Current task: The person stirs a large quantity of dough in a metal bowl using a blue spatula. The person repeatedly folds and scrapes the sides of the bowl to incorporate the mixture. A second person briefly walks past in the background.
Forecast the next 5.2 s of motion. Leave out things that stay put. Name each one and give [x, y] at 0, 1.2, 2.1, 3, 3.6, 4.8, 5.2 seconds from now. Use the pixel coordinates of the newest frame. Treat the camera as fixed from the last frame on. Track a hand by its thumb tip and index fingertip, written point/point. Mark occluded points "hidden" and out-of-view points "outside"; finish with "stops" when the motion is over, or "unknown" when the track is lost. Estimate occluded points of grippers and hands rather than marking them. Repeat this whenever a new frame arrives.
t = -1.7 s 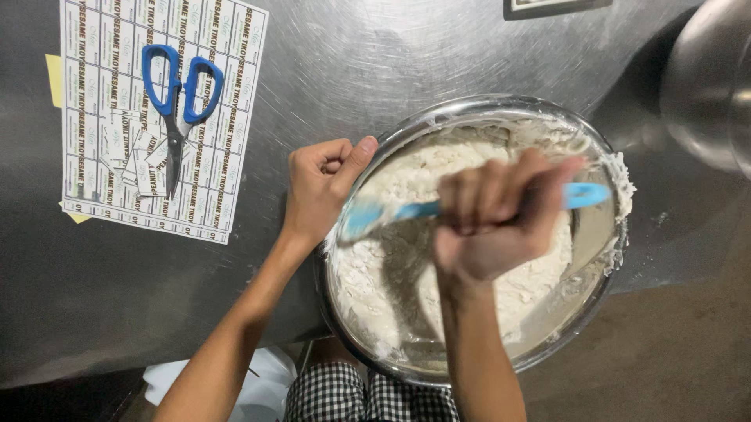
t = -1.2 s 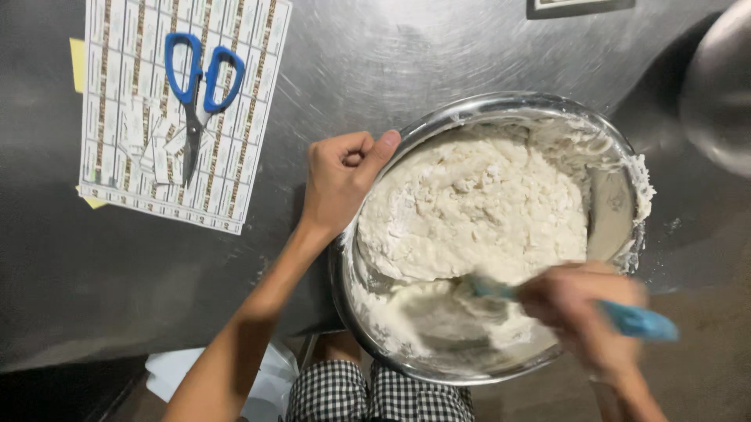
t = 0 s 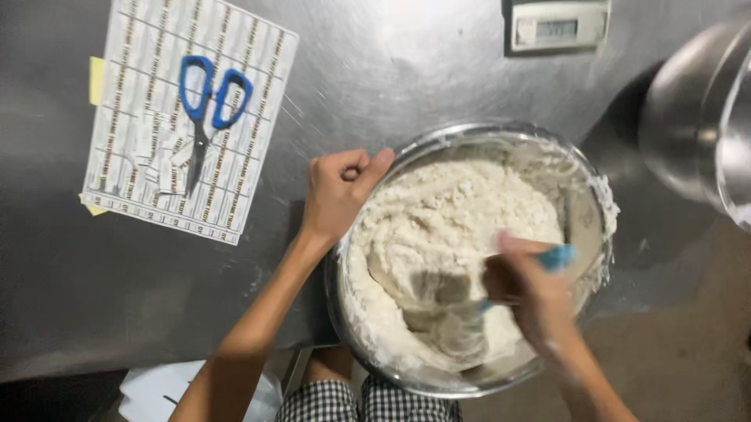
blue spatula: [507, 290] [525, 227] [494, 249] [513, 264] [580, 191] [458, 274] [504, 202]
large metal bowl of dough: [469, 258] [479, 252] [481, 257] [480, 262] [483, 252] [488, 259] [491, 260]
right hand: [505, 233]/[525, 280] [525, 169]/[524, 223] [492, 190]/[508, 242] [505, 203]/[519, 252] [625, 133]/[596, 202] [464, 211]/[466, 259] [581, 132]/[532, 190]

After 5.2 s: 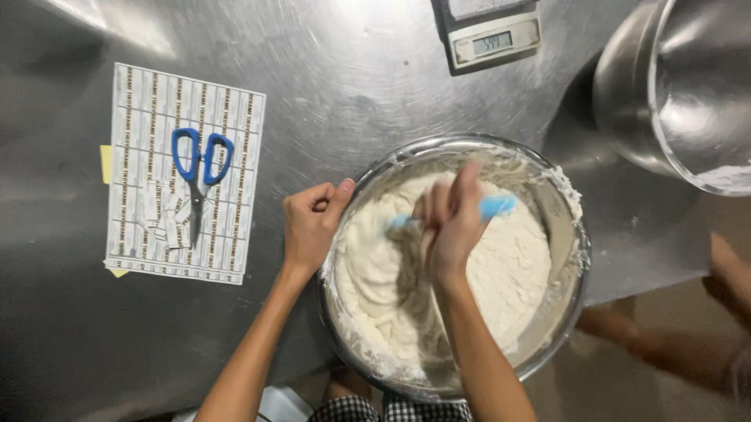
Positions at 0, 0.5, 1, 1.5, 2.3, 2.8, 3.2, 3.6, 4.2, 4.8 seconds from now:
blue spatula: [444, 216] [466, 197] [564, 298] [413, 215] [445, 272] [441, 265] [402, 268] [575, 238] [526, 149] [530, 77]
large metal bowl of dough: [453, 266] [459, 258] [469, 258] [461, 252] [462, 257] [463, 251] [464, 248] [462, 258] [471, 255] [470, 252]
left hand: [347, 180]/[328, 214] [323, 219]/[318, 254] [341, 342]/[360, 331] [322, 254]/[336, 256] [325, 254]/[335, 273] [324, 254]/[335, 270] [324, 250]/[336, 265] [327, 251]/[337, 266] [335, 269]/[352, 285] [341, 268]/[357, 284]
right hand: [489, 154]/[464, 203] [512, 137]/[486, 175] [642, 264]/[609, 322] [435, 178]/[418, 221] [436, 232]/[449, 271] [429, 224]/[448, 262] [381, 240]/[399, 279] [652, 197]/[640, 252] [572, 75]/[565, 118] outside/[570, 14]

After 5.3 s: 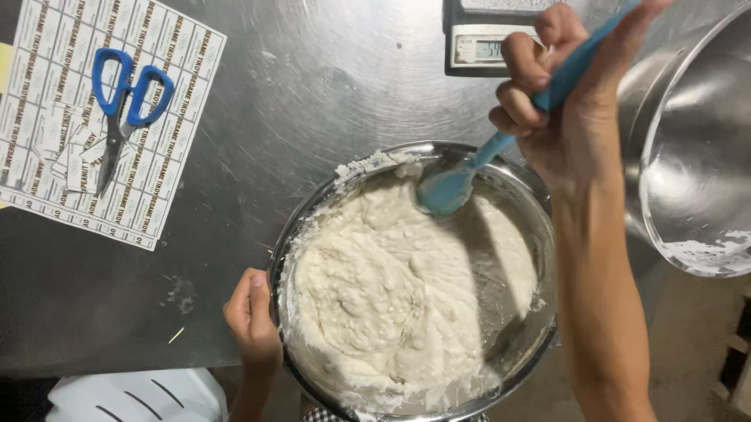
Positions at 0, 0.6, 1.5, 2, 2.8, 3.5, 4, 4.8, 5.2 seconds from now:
blue spatula: [528, 113] [531, 93] [577, 219] [552, 116] [528, 147] [399, 94] [449, 212] [469, 220] [462, 250]
right hand: [642, 36]/[549, 79] outside/[568, 45] outside/[709, 242] [701, 73]/[652, 109] [696, 165]/[637, 205] [497, 11]/[473, 93] [514, 198]/[477, 214] [594, 244]/[531, 258] [571, 240]/[520, 277]

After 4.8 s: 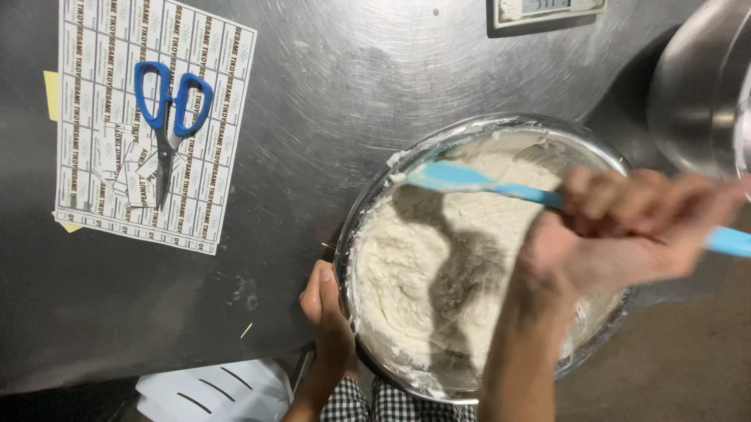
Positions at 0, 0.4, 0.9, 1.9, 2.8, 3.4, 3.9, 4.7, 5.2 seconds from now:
blue spatula: [563, 202] [564, 237] [483, 237] [514, 283] [485, 326] [438, 356] [508, 347] [468, 346] [461, 351]
large metal bowl of dough: [483, 258] [489, 257] [495, 255] [492, 260] [494, 258] [492, 263] [483, 262] [477, 244] [464, 240]
left hand: [323, 268]/[347, 289] [324, 269]/[345, 290] [326, 269]/[346, 290] [327, 269]/[346, 291] [325, 271]/[344, 290] [325, 270]/[341, 289] [331, 172]/[344, 180] [309, 260]/[320, 282] [316, 182]/[311, 211]
right hand: [734, 221]/[651, 241] [717, 221]/[643, 265] [562, 185]/[526, 238] [551, 243]/[540, 296] [533, 298]/[508, 347] [433, 337]/[453, 364] [563, 350]/[552, 374] [450, 316]/[463, 350] [439, 341]/[463, 359]

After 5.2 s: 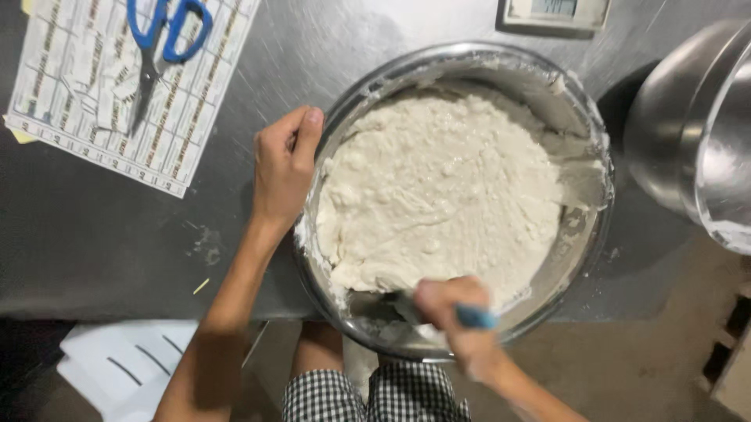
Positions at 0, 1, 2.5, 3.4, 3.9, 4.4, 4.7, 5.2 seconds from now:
blue spatula: [434, 309] [589, 303] [471, 313] [415, 299] [397, 335] [414, 315] [448, 293] [568, 231]
large metal bowl of dough: [453, 200] [457, 199] [432, 168] [413, 161] [407, 150] [394, 142] [400, 135] [406, 146]
left hand: [315, 111]/[303, 146] [273, 188]/[309, 194] [256, 118]/[264, 113] [224, 155]/[221, 121] [220, 149]/[218, 117] [203, 74]/[212, 41] [212, 203]/[228, 174] [263, 263]/[258, 231]
right hand: [415, 295]/[435, 320] [647, 309]/[615, 331] [484, 295]/[492, 336] [379, 294]/[419, 315] [377, 336]/[421, 349] [380, 301]/[432, 319] [423, 294]/[471, 312] [584, 188]/[566, 239]

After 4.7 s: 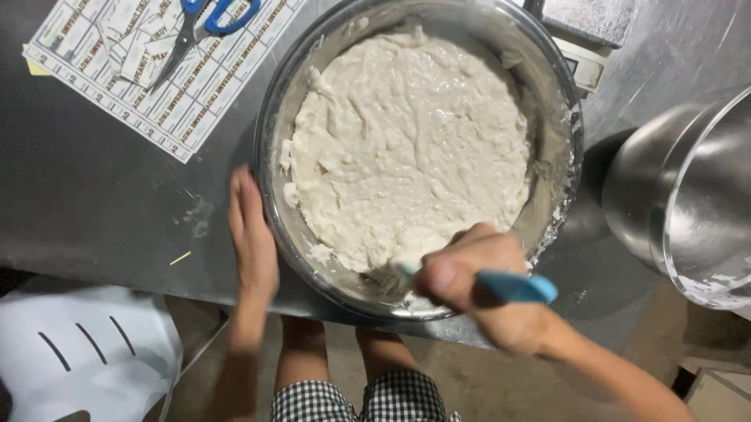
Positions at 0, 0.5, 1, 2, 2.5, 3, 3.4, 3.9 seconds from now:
blue spatula: [464, 280] [573, 233] [366, 235] [367, 220] [445, 211] [501, 195] [458, 79] [492, 132]
large metal bowl of dough: [419, 152] [421, 164] [411, 187] [389, 184] [391, 204] [388, 204] [410, 245] [425, 222]
left hand: [240, 180]/[251, 160] [271, 248]/[267, 219] [223, 218]/[226, 193] [211, 218]/[221, 191] [218, 215]/[228, 191] [212, 227]/[224, 202] [278, 327]/[289, 316] [247, 160]/[272, 178]
right hand: [447, 273]/[478, 304] [593, 194]/[567, 245] [348, 181]/[370, 229] [344, 171]/[370, 218] [458, 149]/[465, 195] [542, 128]/[536, 192] outside/[476, 52] [604, 59]/[558, 138]

